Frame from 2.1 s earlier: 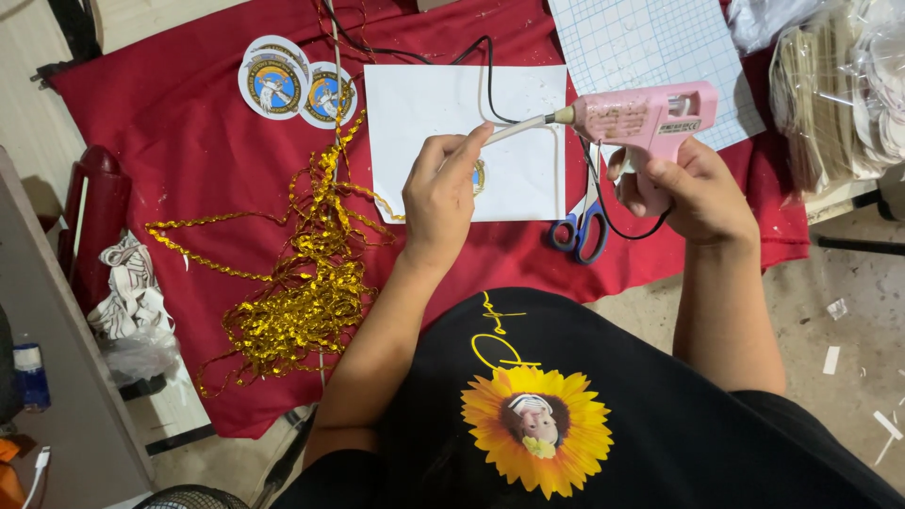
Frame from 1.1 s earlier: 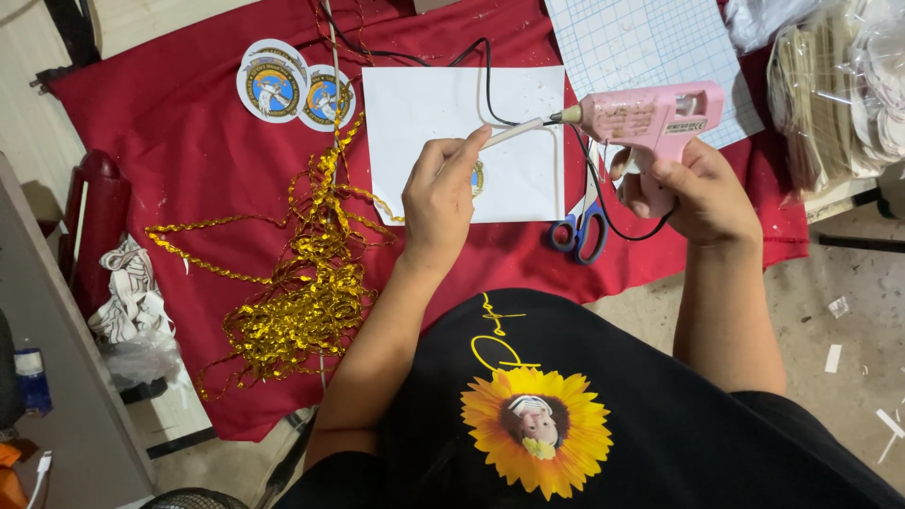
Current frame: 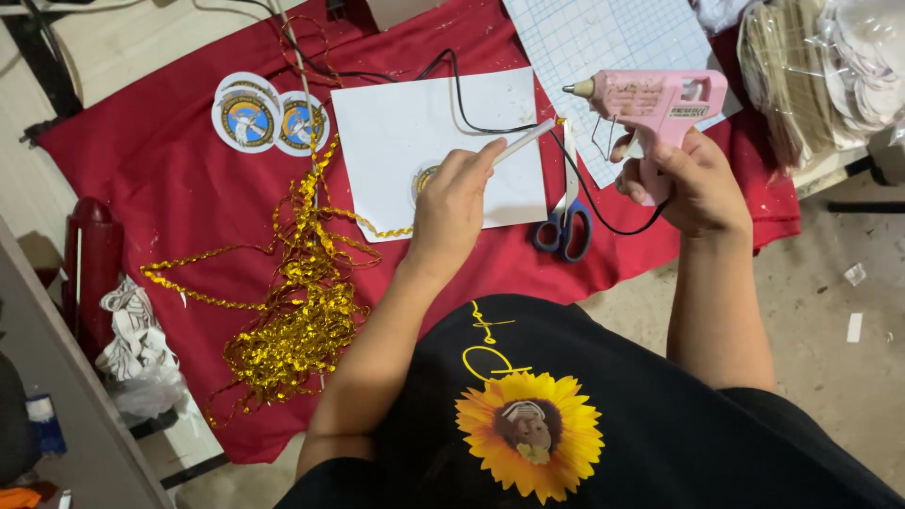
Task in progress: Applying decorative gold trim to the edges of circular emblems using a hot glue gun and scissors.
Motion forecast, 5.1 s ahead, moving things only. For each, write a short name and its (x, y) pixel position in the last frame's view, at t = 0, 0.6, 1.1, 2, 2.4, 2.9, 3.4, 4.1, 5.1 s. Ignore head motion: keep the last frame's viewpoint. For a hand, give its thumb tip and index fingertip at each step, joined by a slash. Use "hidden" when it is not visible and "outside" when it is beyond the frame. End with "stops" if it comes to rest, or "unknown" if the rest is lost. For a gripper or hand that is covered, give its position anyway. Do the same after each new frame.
translucent glue stick: (509, 148) (502, 111) (508, 158) (474, 161) (452, 162) (543, 152) (561, 177) (592, 34) (644, 26)
left hand: (480, 176)/(499, 138) (471, 136)/(484, 110) (489, 177)/(502, 166) (451, 179)/(465, 177) (440, 177)/(448, 172) (540, 130)/(536, 122) (559, 133)/(562, 125) (497, 167)/(505, 162) (491, 169)/(498, 164)
right hand: (664, 144)/(633, 123) (670, 155)/(634, 144) (655, 124)/(642, 137) (540, 119)/(542, 104) (788, 21)/(776, 35) (568, 163)/(565, 133) (567, 158)/(562, 140) (582, 41)/(581, 36) (675, 4)/(664, 20)

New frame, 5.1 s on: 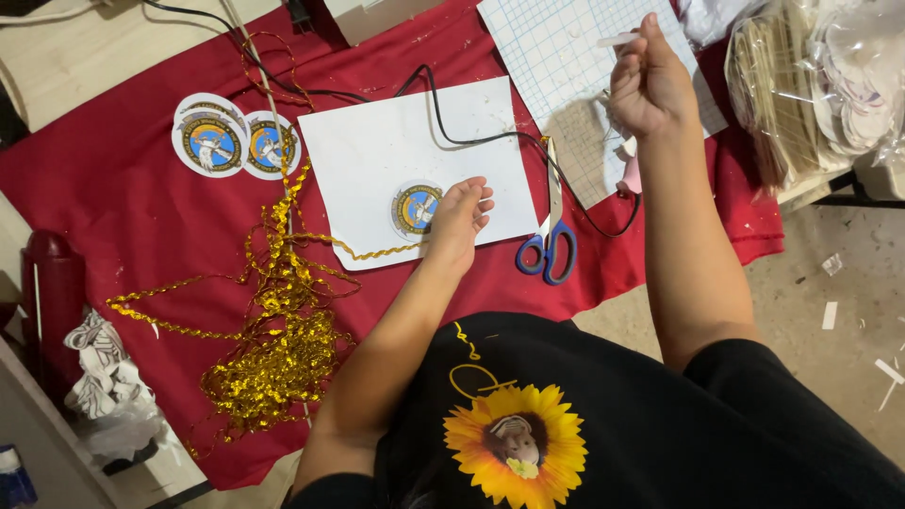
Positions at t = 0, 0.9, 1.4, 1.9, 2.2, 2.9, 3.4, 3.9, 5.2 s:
pink hot glue gun: (631, 164) (677, 117) (689, 104) (693, 136) (684, 152) (676, 167) (666, 175) (654, 181) (648, 199)
translucent glue stick: (628, 38) (782, 144) (816, 147) (852, 175) (852, 179) (852, 238) (852, 267) (853, 239) (863, 211)
left hand: (477, 188)/(484, 182) (658, 181)/(624, 159) (630, 164)/(630, 167) (594, 208)/(600, 193) (601, 219)/(602, 190) (606, 222)/(602, 189) (609, 226)/(599, 180) (614, 229)/(596, 180) (619, 232)/(598, 178)
right hand: (658, 15)/(648, 32) (810, 127)/(788, 133) (844, 143)/(822, 143) (838, 168)/(829, 162) (841, 177)/(830, 168) (810, 215)/(832, 200) (803, 240)/(832, 225) (817, 228)/(841, 208) (837, 206)/(825, 196)

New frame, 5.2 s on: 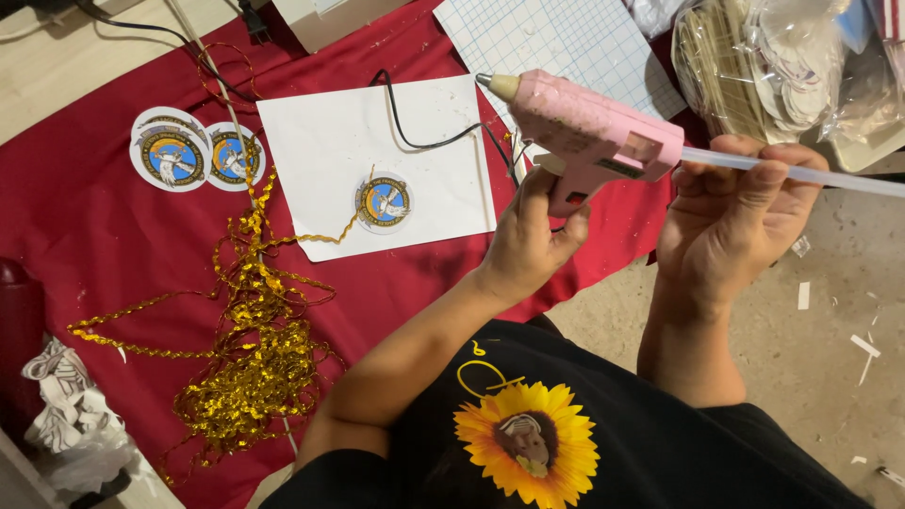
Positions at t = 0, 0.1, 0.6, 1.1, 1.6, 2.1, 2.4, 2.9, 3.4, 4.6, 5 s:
pink hot glue gun: (594, 136) (587, 135) (594, 138) (594, 138) (593, 136) (595, 136) (588, 129) (585, 134) (508, 173) (408, 163) (406, 166)
translucent glue stick: (799, 173) (794, 175) (778, 177) (783, 185) (784, 185) (786, 181) (757, 155) (754, 172) (616, 154) (462, 108) (461, 111)
left hand: (584, 214)/(559, 161) (584, 213)/(560, 161) (590, 219)/(560, 166) (591, 224)/(562, 171) (593, 225)/(566, 179) (595, 225)/(565, 187) (595, 221)/(563, 184) (588, 237)/(562, 185) (455, 250)/(453, 239) (383, 218)/(379, 212) (384, 218)/(380, 212)
right hand: (776, 170)/(766, 163) (771, 170)/(761, 165) (744, 182)/(725, 175) (725, 179)/(718, 171) (726, 176)/(718, 166) (724, 173)/(715, 163) (701, 171)/(681, 137) (581, 206)/(552, 158) (513, 204)/(503, 193) (413, 172)/(415, 170) (412, 174)/(414, 171)

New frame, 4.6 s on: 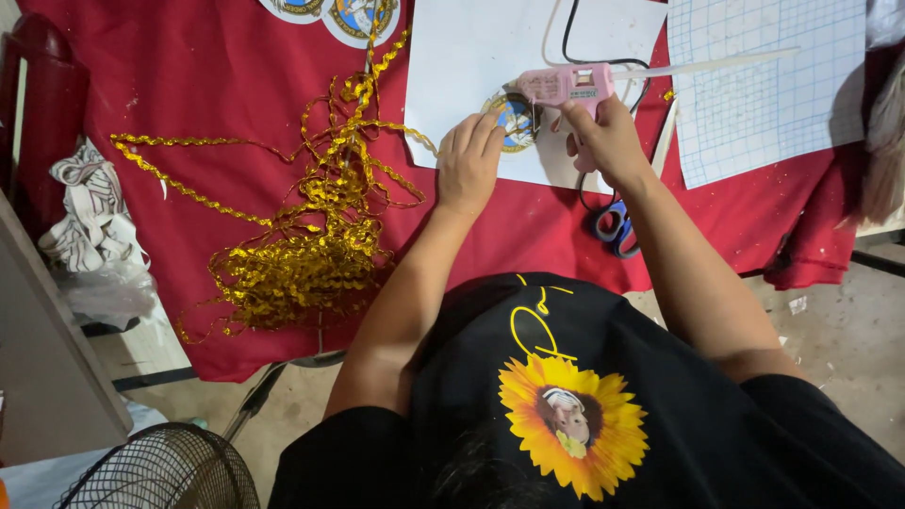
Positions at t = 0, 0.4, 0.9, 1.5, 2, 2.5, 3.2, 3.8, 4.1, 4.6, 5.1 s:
pink hot glue gun: (568, 91) (565, 95) (555, 100) (544, 102) (556, 95) (561, 96) (583, 94) (799, 100) (794, 119) stops
translucent glue stick: (700, 65) (698, 69) (684, 70) (675, 65) (688, 68) (692, 69) (734, 78) (833, 174) (826, 194) stops
left hand: (497, 139)/(498, 130) (498, 139)/(498, 130) (499, 140)/(498, 132) (499, 143)/(501, 132) (498, 143)/(500, 133) (499, 143)/(501, 133) (500, 144)/(502, 133) (503, 144)/(507, 136) (492, 119)/(493, 114) (487, 107)/(488, 105) (486, 108)/(486, 106)
right hand: (566, 103)/(563, 99) (564, 106)/(561, 100) (555, 108)/(553, 106) (545, 116)/(551, 108) (561, 106)/(560, 100) (564, 108)/(563, 102) (583, 108)/(580, 102) (817, 109)/(781, 106) (731, 138)/(730, 125) (539, 138)/(525, 104) (532, 135)/(517, 103)

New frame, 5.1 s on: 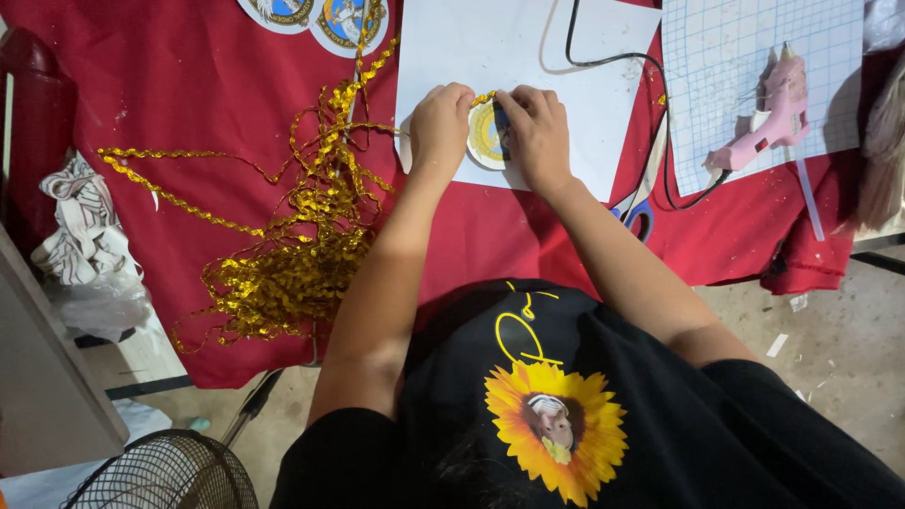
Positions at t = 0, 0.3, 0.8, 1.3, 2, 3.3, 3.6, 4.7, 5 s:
left hand: (468, 95)/(468, 93) (468, 93)/(466, 89) (470, 94)/(464, 96) (470, 97)/(464, 99) (473, 97)/(464, 100) (471, 124)/(475, 104) (472, 125)/(475, 104) (471, 122)/(482, 97) (476, 123)/(488, 98)
right hand: (516, 124)/(500, 90) (516, 125)/(498, 92) (515, 126)/(496, 91) (512, 127)/(491, 93) (501, 131)/(483, 98) (515, 108)/(513, 104) (497, 123)/(502, 119) (574, 93)/(570, 80) (513, 127)/(497, 92)

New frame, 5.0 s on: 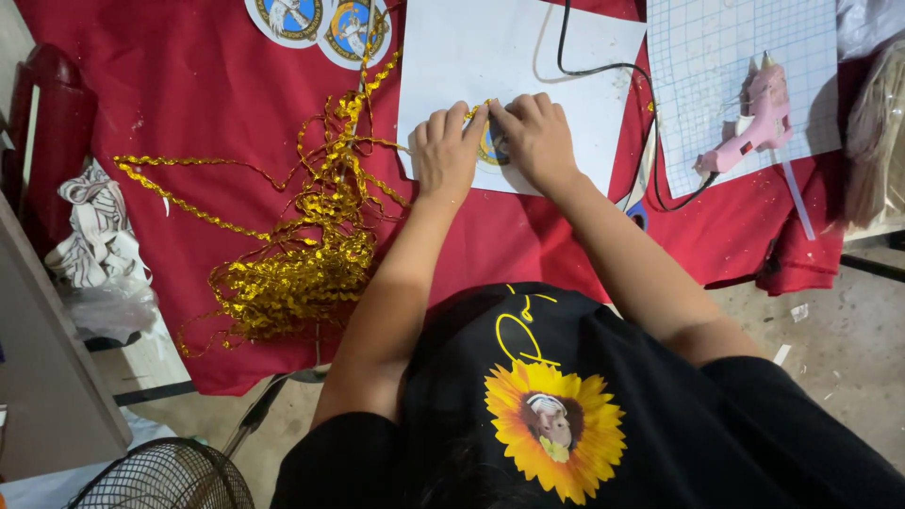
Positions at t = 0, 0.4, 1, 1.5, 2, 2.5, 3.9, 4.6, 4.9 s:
left hand: (472, 129)/(483, 106) (468, 124)/(478, 104) (575, 119)/(576, 101) (541, 157)/(538, 143) (507, 143)/(510, 138) (499, 142)/(501, 145) (510, 180)/(508, 156) (506, 173)/(506, 159) (501, 150)/(493, 135)
right hand: (507, 134)/(491, 101) (526, 89)/(532, 78) (615, 98)/(598, 104) (574, 131)/(565, 141) (545, 142)/(527, 142) (556, 146)/(539, 144) (518, 111)/(501, 91) (516, 103)/(520, 89) (526, 104)/(522, 96)

